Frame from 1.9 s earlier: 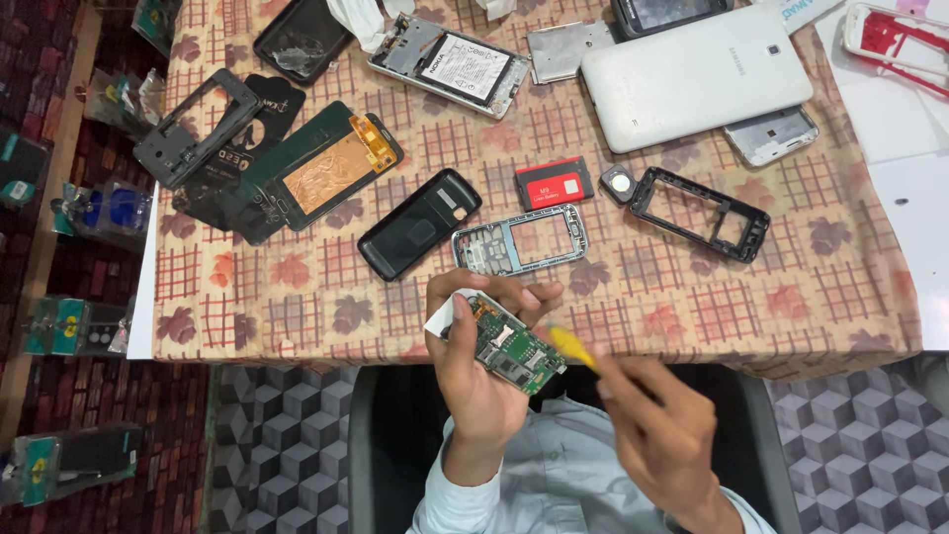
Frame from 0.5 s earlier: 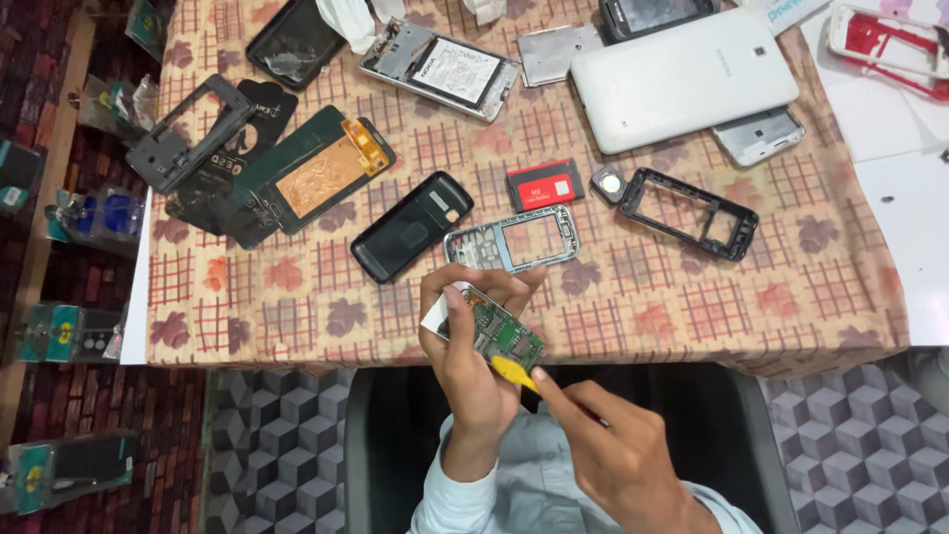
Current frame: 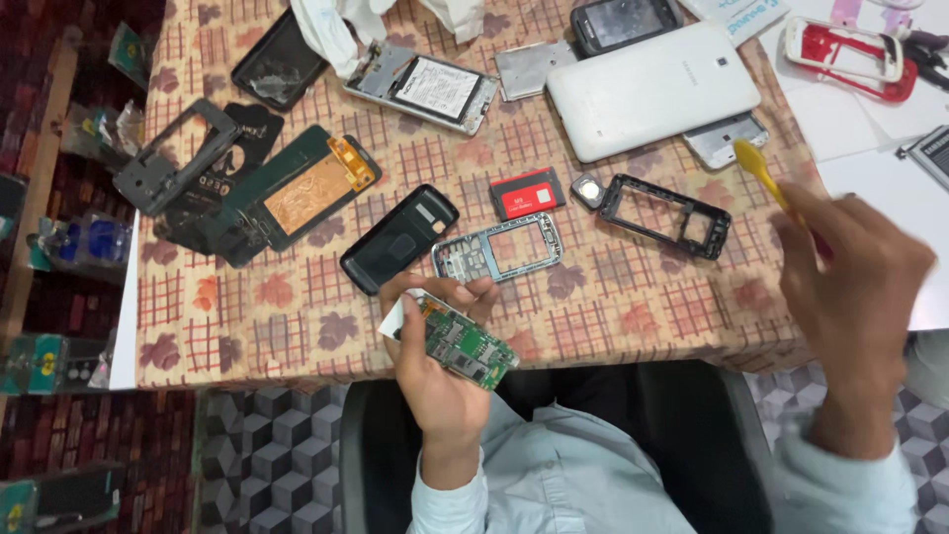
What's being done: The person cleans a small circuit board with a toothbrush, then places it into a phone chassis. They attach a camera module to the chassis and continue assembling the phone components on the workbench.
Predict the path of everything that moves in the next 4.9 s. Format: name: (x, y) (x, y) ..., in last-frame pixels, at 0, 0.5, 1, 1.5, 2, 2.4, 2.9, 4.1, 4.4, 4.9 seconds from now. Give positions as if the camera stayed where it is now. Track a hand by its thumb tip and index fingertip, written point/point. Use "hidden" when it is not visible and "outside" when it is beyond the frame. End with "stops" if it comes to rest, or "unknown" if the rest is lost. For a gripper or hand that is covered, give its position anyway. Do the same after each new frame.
yellow and pink toothbrush: (793, 217) (778, 200) stops
green circuit board with screen and keypad: (452, 340) (454, 333) (446, 338) (441, 340) (446, 341) (481, 355) (491, 340) (488, 305) stops
black phone chassis frame: (664, 217) (664, 217) (706, 216) (652, 254) (620, 282) stops
left hand: (405, 303)/(420, 284) (438, 298)/(428, 267) (427, 306)/(414, 274) (417, 307)/(408, 278) (423, 306)/(416, 278) (443, 315)/(461, 275) (498, 321)/(470, 248) (523, 336)/(518, 318) (528, 336)/(527, 327) (527, 329)/(529, 315)
right hand: (776, 218)/(781, 189) (734, 192)/(748, 169) (712, 214)/(691, 193) (651, 281)/(635, 253) (617, 326)/(602, 275) (525, 425)/(508, 350) (533, 381)/(516, 306) (547, 358)/(529, 296) (553, 348)/(525, 294) (545, 318)/(524, 287)

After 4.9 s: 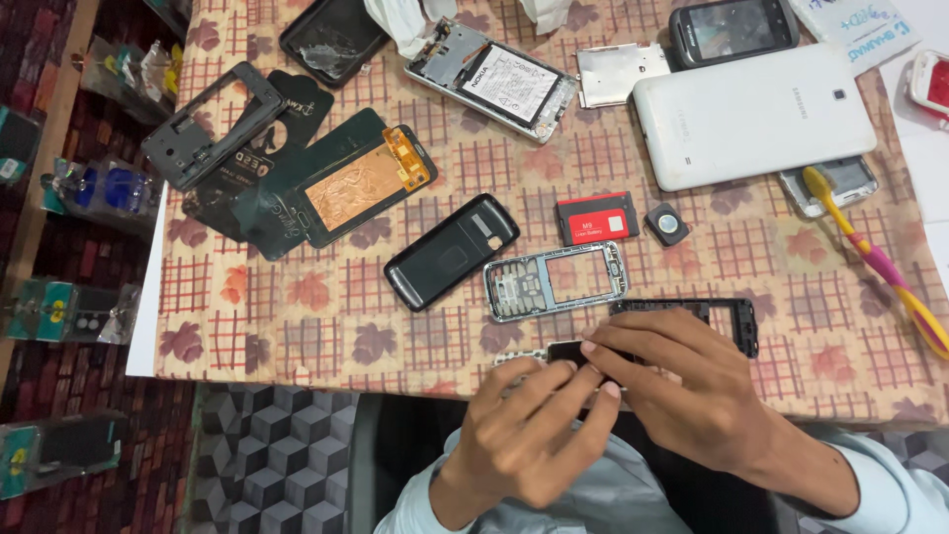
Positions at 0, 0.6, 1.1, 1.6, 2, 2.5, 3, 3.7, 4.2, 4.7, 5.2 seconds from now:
green circuit board with screen and keypad: (552, 360) (596, 414) (598, 418) (524, 350) (511, 362) (497, 385) (495, 399) (489, 402) (476, 393) stops
left hand: (600, 401)/(606, 389) (548, 355)/(612, 303) (593, 385)/(626, 339) (522, 356)/(490, 284) (513, 375)/(500, 302) (465, 344)/(488, 337) (448, 366)/(486, 359) (440, 369)/(484, 359) (409, 363)/(447, 352) (412, 367)/(450, 355) (420, 356)/(455, 350)
right hand: (612, 381)/(597, 349) (635, 387)/(618, 362) (632, 389)/(619, 380) (567, 361)/(550, 331) (550, 370)/(537, 367) (559, 403)/(561, 371) (545, 403)/(550, 377) (527, 402)/(528, 381) (565, 417)/(558, 412) (556, 421)/(552, 410) (554, 430)/(546, 413)

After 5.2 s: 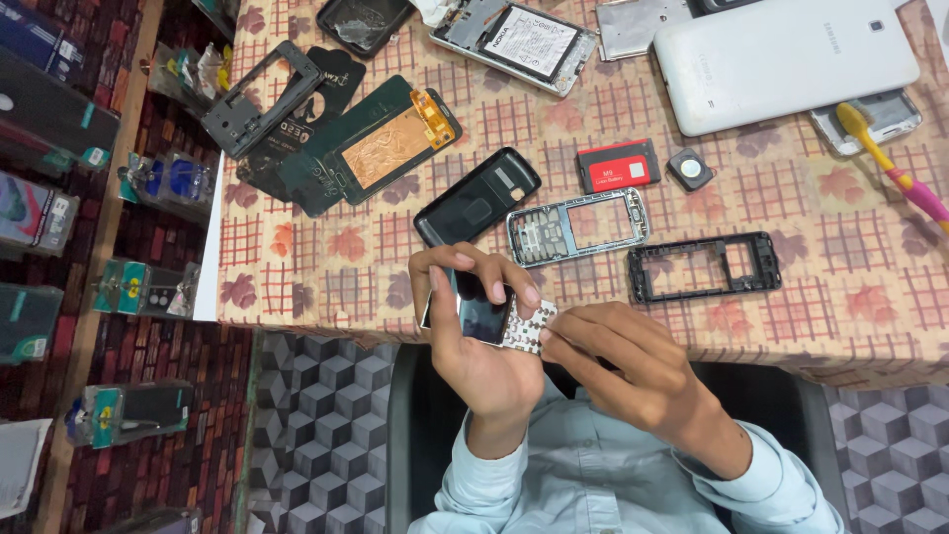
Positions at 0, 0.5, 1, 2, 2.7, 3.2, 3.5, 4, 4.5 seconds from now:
green circuit board with screen and keypad: (489, 313) (493, 312) (495, 316) (510, 318) (532, 302) (532, 305) (532, 304) (533, 305) (544, 303)
left hand: (431, 273)/(463, 268) (434, 272)/(466, 267) (433, 267)/(470, 270) (463, 249)/(504, 279) (515, 253)/(563, 284) (518, 255)/(564, 289) (525, 250)/(568, 286) (513, 249)/(569, 289) (459, 250)/(583, 275)
right hand: (564, 354)/(552, 332) (566, 348)/(556, 335) (565, 373)/(556, 355) (592, 380)/(579, 326) (577, 333)/(552, 329) (590, 335)/(557, 335) (583, 325)/(558, 329) (587, 326)/(563, 336) (585, 326)/(568, 315)

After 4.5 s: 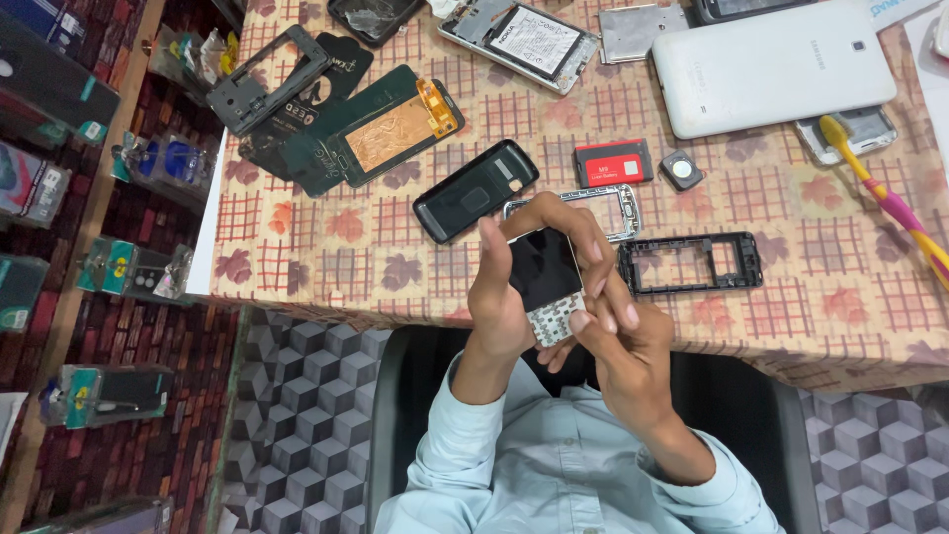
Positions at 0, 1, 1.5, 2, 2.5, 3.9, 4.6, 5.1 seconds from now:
green circuit board with screen and keypad: (547, 286) (560, 292) (563, 295) (570, 295) (553, 291) (572, 291) (592, 277) (628, 216)
left hand: (474, 223)/(588, 256) (506, 232)/(610, 277) (497, 223)/(617, 266) (509, 227)/(619, 269) (487, 218)/(586, 248) (517, 208)/(620, 260) (552, 191)/(645, 259) (601, 95)/(689, 185)
right hand: (584, 315)/(568, 305) (583, 315)/(581, 318) (594, 322)/(597, 333) (593, 316)/(582, 318) (584, 314)/(586, 336) (588, 318)/(584, 323) (587, 307)/(615, 321) (622, 253)/(634, 213)

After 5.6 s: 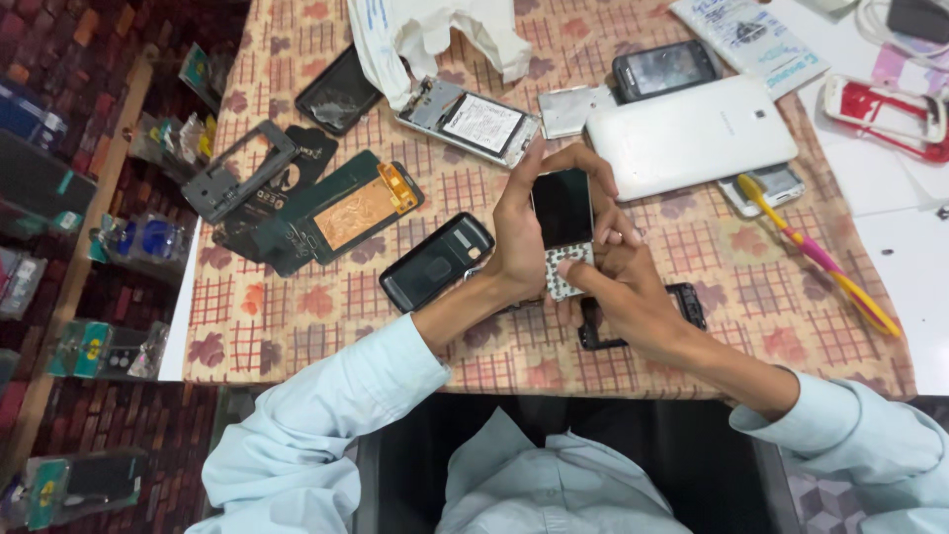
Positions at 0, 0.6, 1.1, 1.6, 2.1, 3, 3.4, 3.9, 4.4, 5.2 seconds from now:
green circuit board with screen and keypad: (565, 233) (566, 232) (569, 234) (565, 236) (567, 238) (561, 234) (563, 236) (561, 235) (561, 237) (533, 223)
left hand: (530, 137)/(606, 194) (539, 150)/(599, 195) (543, 152)/(598, 199) (535, 156)/(589, 201) (541, 158)/(591, 203) (525, 152)/(580, 193) (529, 152)/(584, 197) (526, 153)/(582, 197) (525, 155)/(581, 197) (503, 129)/(566, 165)
right hand: (562, 266)/(557, 290) (557, 262)/(589, 240) (559, 265)/(573, 246) (560, 265)/(563, 259) (563, 260)/(568, 259) (566, 273)/(569, 265) (565, 280)/(570, 262) (570, 291)/(563, 289) (569, 290)/(561, 276) (563, 275)/(569, 238)

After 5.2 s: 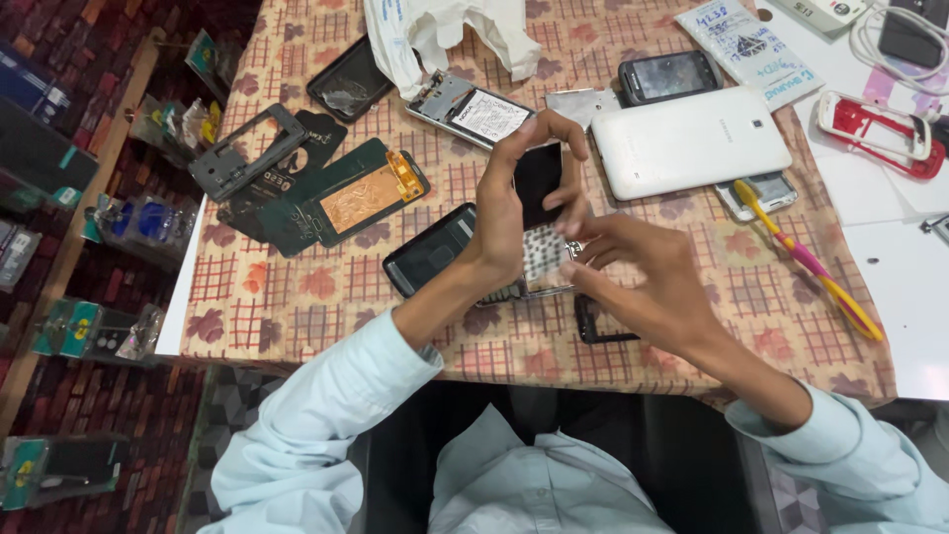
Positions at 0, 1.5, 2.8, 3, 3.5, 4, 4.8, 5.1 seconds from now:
green circuit board with screen and keypad: (543, 217) (520, 263) (528, 254) (529, 253) (530, 260) (537, 253) stops
left hand: (521, 121)/(579, 161) (505, 298)/(502, 237) (513, 279)/(525, 213) (515, 282)/(525, 215) (514, 286)/(527, 222) (513, 284)/(526, 214) (490, 286)/(494, 215) (494, 283)/(501, 219)
right hand: (569, 269)/(576, 234) (576, 285)/(571, 273) (567, 282)/(556, 236) (577, 278)/(563, 234) (569, 294)/(545, 243) (579, 284)/(554, 229) (570, 288)/(551, 238) (565, 286)/(548, 237)

